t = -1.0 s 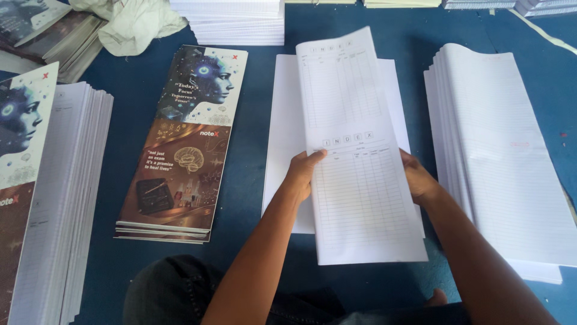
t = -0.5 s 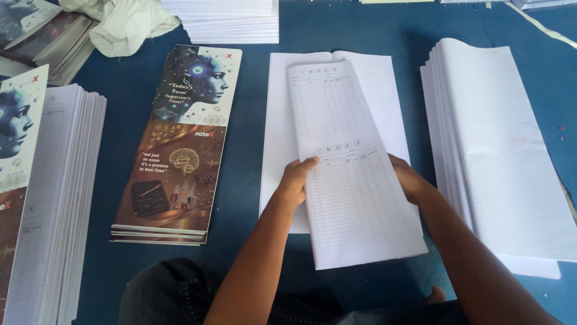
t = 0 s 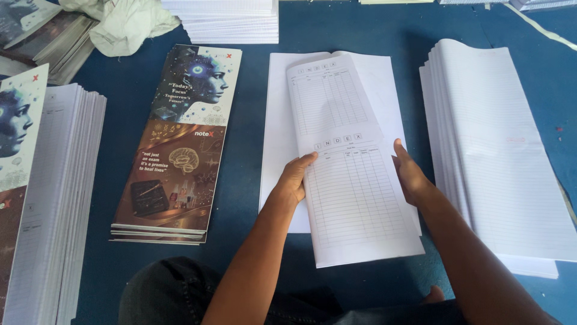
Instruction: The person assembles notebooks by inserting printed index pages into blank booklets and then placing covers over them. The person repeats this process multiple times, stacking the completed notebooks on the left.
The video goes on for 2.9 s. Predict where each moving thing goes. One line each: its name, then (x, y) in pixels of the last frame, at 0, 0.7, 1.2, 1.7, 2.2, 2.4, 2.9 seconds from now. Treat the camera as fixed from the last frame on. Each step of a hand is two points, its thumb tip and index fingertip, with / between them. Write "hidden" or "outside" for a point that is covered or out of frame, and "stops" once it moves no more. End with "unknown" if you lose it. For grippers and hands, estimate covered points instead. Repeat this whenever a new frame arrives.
folded booklet with printed index page: (352, 152) (347, 162) (350, 151) (355, 153) (360, 160) (360, 163) (361, 165)
left hand: (316, 154)/(319, 158) (317, 162)/(318, 163) (315, 156)/(319, 163) (282, 164)/(284, 168) (223, 173)/(201, 166) (229, 183)/(192, 160) (224, 172)/(214, 155)
right hand: (397, 141)/(379, 158) (362, 173)/(367, 174) (364, 170)/(370, 160) (370, 172)/(375, 163) (375, 180)/(379, 172) (376, 183)/(380, 177) (375, 184)/(380, 177)

